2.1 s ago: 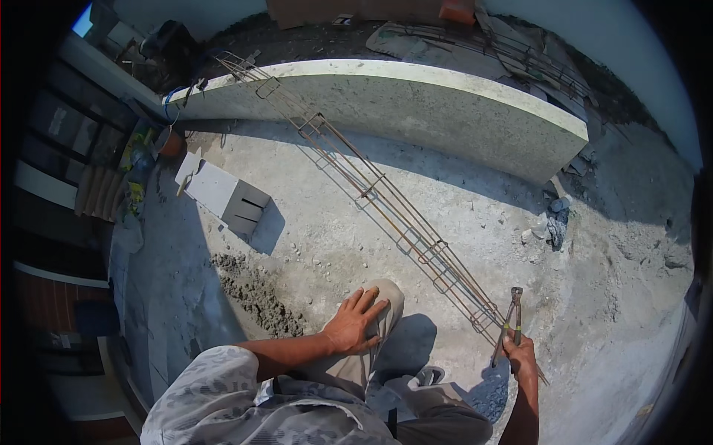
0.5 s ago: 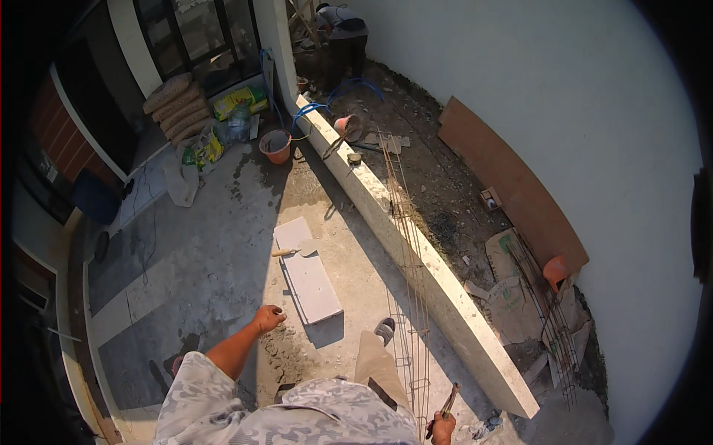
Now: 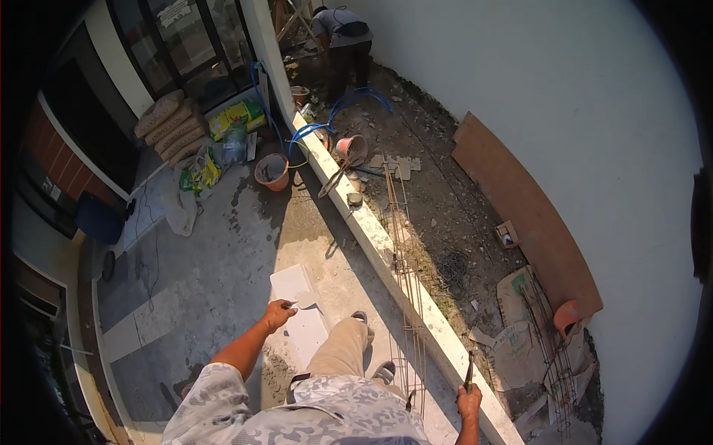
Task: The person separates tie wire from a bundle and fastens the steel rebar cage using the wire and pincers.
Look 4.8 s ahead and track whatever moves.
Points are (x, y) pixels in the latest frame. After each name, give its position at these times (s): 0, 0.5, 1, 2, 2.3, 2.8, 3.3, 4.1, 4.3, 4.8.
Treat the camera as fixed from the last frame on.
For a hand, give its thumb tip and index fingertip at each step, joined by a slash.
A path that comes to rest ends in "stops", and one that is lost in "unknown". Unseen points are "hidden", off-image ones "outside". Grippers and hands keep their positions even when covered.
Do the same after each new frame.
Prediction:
steel pincers: (469, 376) (440, 389) (430, 381) (388, 281) (413, 249) stops
bundle of tie wire: (334, 179) (334, 179) (335, 176) (554, 212) (581, 258) (586, 298) (580, 309) (552, 375) (540, 407) outside
left hand: (297, 310)/(290, 304) (329, 200)/(316, 191) (326, 203)/(324, 201) (541, 253)/(544, 249) (553, 299)/(557, 296) (553, 323)/(557, 327) (540, 330)/(546, 335) (507, 387)/(511, 393) (496, 416)/(497, 421) outside
right hand: (460, 388)/(462, 391) (427, 396)/(432, 398) (423, 399)/(430, 399) (441, 288)/(449, 273) (534, 345)/(534, 345) (522, 339)/(519, 338) (504, 339)/(501, 338) (480, 402)/(476, 400) (477, 438)/(475, 439) outside

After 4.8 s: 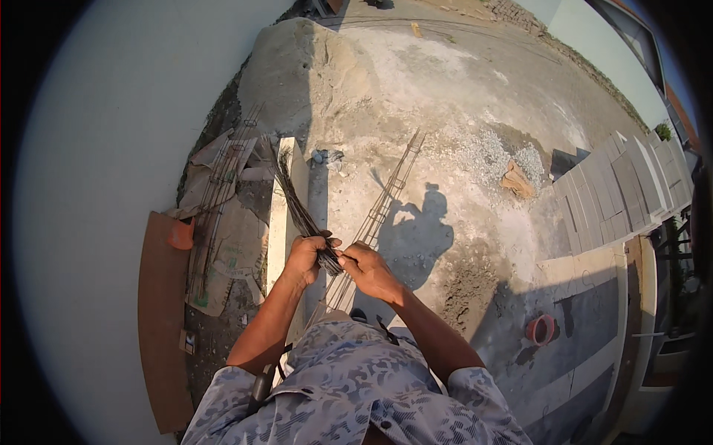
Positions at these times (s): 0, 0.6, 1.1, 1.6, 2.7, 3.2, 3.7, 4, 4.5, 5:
bundle of tie wire: (299, 211) (367, 202) (345, 196) (311, 211) (326, 224) stops
single strand of tie wire: hidden (428, 205) (515, 151) hidden (402, 142) (405, 152) (412, 132) (403, 157) (384, 239) (420, 174)
left hand: (323, 244)/(332, 236) (395, 197)/(399, 197) (380, 176)/(381, 181) (357, 185)/(350, 192) (365, 119)/(368, 120) (377, 119)/(378, 121) (417, 136)/(416, 137) (407, 158)/(405, 158) (351, 269)/(341, 262) (395, 184)/(390, 184)
right hand: (343, 259)/(345, 256) (452, 206)/(448, 210) (559, 158)/(553, 164) (516, 109)/(513, 114) (448, 159)/(445, 162) (447, 166)/(444, 169) (405, 117)/(395, 114) (393, 144)/(383, 145) (414, 200)/(410, 206) (436, 158)/(431, 161)

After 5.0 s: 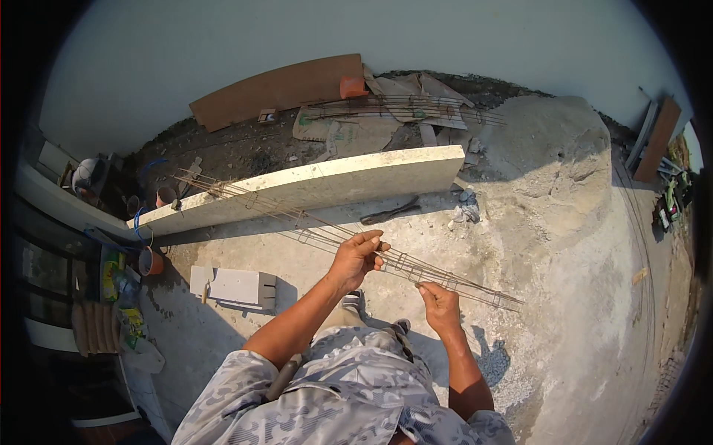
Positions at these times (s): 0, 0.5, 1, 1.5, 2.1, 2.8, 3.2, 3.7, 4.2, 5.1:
single strand of tie wire: (396, 267) (429, 281) (393, 276) (447, 302) (453, 310) (475, 328) (505, 335) (490, 286) (478, 284) (471, 261)
left hand: (371, 235)/(378, 233) (422, 256)/(427, 259) (382, 233)/(386, 232) (435, 260)/(439, 263) (459, 249)/(462, 253) (500, 281)/(500, 284) (525, 271)/(524, 273) (502, 233)/(502, 238) (500, 217)/(507, 227) (479, 202)/(481, 204)
right hand: (423, 288)/(420, 283) (449, 312)/(449, 312) (419, 356)/(424, 349) (462, 332)/(485, 323) (449, 348)/(448, 348) (454, 371)/(454, 371) (480, 391)/(482, 390) (481, 357)/(486, 359) (462, 324)/(460, 330) (456, 348)/(445, 358)

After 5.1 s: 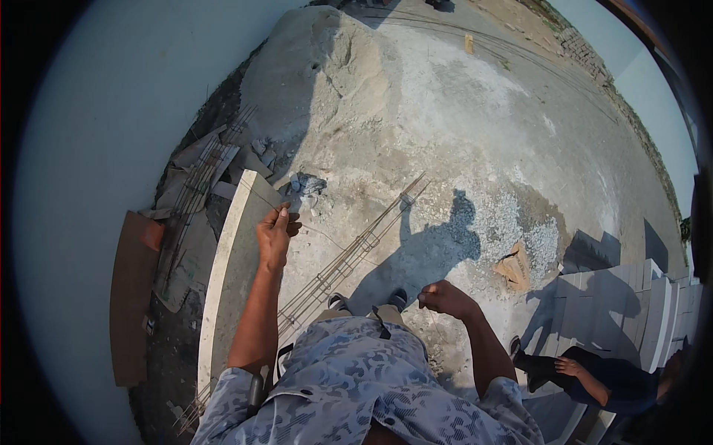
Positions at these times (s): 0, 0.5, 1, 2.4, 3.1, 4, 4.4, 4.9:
single strand of tie wire: (340, 247) (316, 267) (307, 259) (276, 234) (284, 248) (258, 276) (244, 307) (251, 294)
left hand: (286, 210)/(292, 205) (236, 230)/(246, 223) (228, 226)/(239, 219) (263, 268)/(264, 262) (251, 250)/(258, 255) (221, 276)/(222, 267) (224, 301)/(226, 298) (230, 295)/(229, 287)
right hand: (419, 295)/(425, 306) (409, 294)/(415, 299) (410, 275)/(418, 281) (289, 202)/(295, 195) (315, 245)/(324, 243) (348, 266)/(360, 269) (349, 270)/(360, 272) (366, 239)/(373, 247)

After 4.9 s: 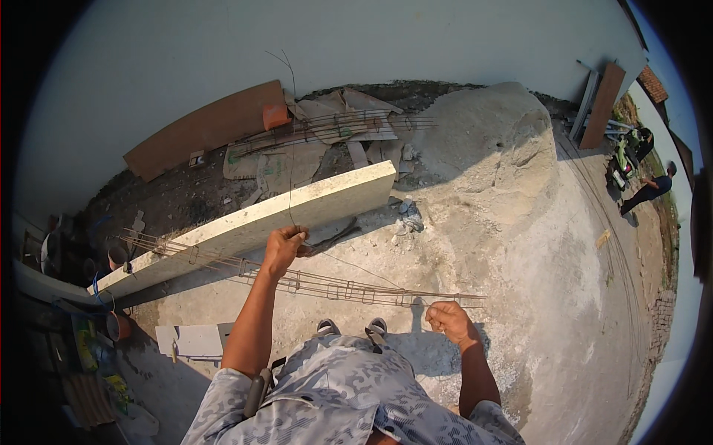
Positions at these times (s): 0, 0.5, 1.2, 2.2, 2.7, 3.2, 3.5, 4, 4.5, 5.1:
single strand of tie wire: (317, 251) (342, 256) (350, 266) (343, 281) (356, 284) (360, 267) (365, 262) (370, 258) (389, 270) (417, 293)
left hand: (302, 233)/(305, 227) (319, 230)/(326, 227) (306, 224)/(309, 217) (287, 236)/(295, 230) (303, 239)/(308, 232) (300, 230)/(307, 227) (303, 234)/(310, 229) (295, 232)/(303, 224) (308, 237)/(318, 230) (326, 244)/(334, 237)
right hand: (429, 308)/(426, 317) (452, 313)/(445, 319) (432, 337)/(431, 344) (440, 342)/(441, 344) (458, 352)/(456, 354) (475, 333)/(474, 333) (509, 316)/(502, 316) (514, 299)/(507, 298) (523, 294)/(516, 295) (505, 293)/(503, 287)

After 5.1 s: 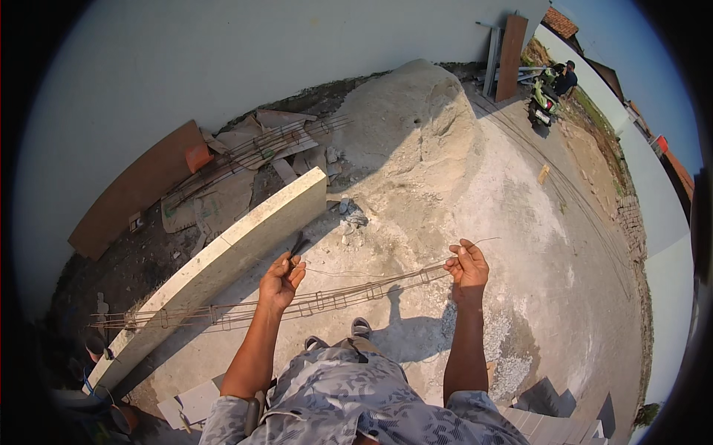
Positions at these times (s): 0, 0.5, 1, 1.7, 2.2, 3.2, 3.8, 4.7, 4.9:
single strand of tie wire: (384, 276) (438, 261) (470, 229) hidden hidden (430, 279) (402, 268) (409, 275) (410, 277)
left hand: (283, 260)/(288, 253) (302, 275)/(310, 279) (315, 296)/(324, 301) (387, 377)/(377, 375) (419, 368)/(413, 369) (404, 301)/(399, 297) (399, 291)/(390, 286) (412, 281)/(409, 281) (409, 281)/(409, 283)
right hand: (465, 247)/(462, 242) (568, 229)/(561, 210) (471, 242)/(466, 240) (438, 355)/(439, 353) (474, 358)/(475, 359) (428, 282)/(430, 280) (406, 284)/(407, 284) (413, 287)/(414, 288) (415, 290)/(415, 287)

